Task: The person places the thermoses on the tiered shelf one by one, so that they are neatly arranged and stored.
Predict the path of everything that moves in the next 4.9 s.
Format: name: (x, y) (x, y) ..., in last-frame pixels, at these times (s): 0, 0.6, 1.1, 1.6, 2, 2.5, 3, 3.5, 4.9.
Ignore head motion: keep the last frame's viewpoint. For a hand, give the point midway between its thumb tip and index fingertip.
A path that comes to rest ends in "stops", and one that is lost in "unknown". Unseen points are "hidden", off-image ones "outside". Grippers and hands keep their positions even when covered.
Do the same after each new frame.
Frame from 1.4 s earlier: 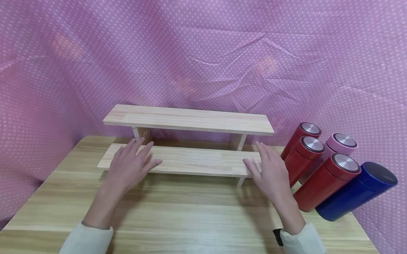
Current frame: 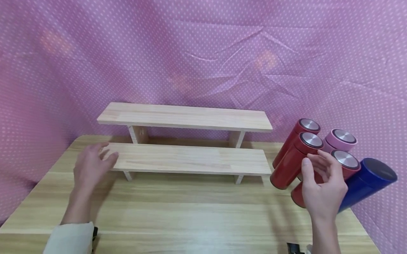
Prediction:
red thermos: (326, 179) (326, 179) (326, 179) (326, 179) (326, 179) (325, 180) (323, 178) (322, 178) (307, 170)
left hand: (111, 148) (103, 148) stops
right hand: (308, 155) (334, 163) (340, 171) (335, 175) (336, 174) (332, 170) (330, 167) (330, 167) (324, 158)

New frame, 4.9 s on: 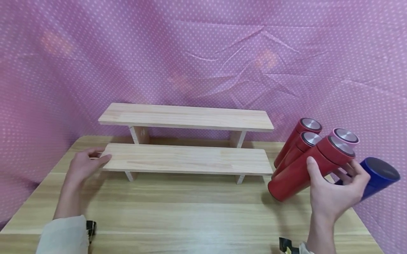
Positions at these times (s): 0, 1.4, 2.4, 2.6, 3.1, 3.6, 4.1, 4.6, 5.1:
red thermos: (310, 169) (277, 140) (257, 120) (253, 117) (243, 107) (235, 97) (231, 93) (220, 89) (200, 84)
right hand: (326, 157) (293, 129) (273, 107) (270, 104) (259, 93) (251, 83) (246, 78) (235, 75) (211, 67)

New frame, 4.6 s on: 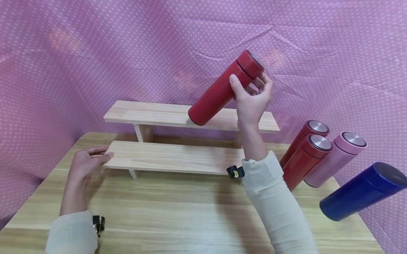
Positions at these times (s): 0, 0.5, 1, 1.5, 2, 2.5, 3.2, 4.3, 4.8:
red thermos: (226, 87) (206, 82) (195, 75) (187, 77) (184, 78) stops
right hand: (241, 74) (217, 65) (200, 54) (187, 55) (182, 56) (181, 58) (198, 68) (250, 106) (273, 112)

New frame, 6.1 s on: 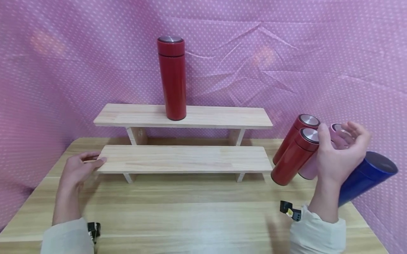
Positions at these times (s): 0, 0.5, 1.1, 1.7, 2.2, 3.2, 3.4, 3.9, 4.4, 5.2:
red thermos: (297, 157) (297, 157) (299, 157) (298, 156) (298, 155) (305, 150) (308, 148) (308, 141) (306, 134) (292, 122)
right hand: (330, 123) (316, 138) (301, 151) (294, 158) (292, 159) (299, 154) (301, 153) (301, 147) (299, 140) (285, 129)

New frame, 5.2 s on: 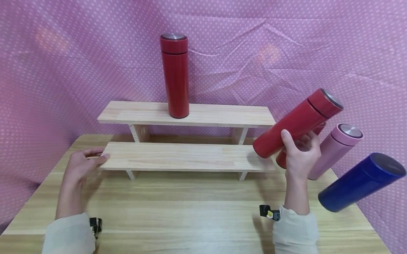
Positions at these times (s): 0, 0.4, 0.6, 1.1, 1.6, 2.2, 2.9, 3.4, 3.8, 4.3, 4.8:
red thermos: (298, 123) (293, 114) (288, 111) (276, 104) (264, 94) (252, 85) (239, 78) (228, 76) (222, 75) (219, 77) (217, 77)
right hand: (289, 128) (284, 119) (280, 116) (268, 111) (257, 101) (245, 93) (234, 84) (224, 80) (218, 78) (216, 80) (214, 81)

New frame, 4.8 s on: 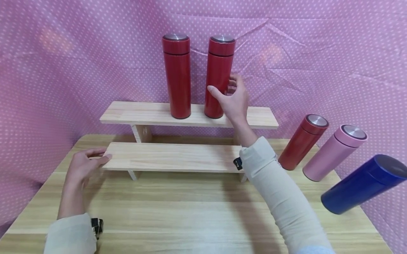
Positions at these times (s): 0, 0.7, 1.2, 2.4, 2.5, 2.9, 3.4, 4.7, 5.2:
red thermos: (303, 142) (303, 142) (303, 142) (303, 142) (303, 142) (301, 141) (301, 141) (304, 136) (312, 124)
right hand: (215, 81) (247, 89) (291, 109) (309, 141) (308, 140) (306, 139) (304, 137) (306, 136) (315, 126)

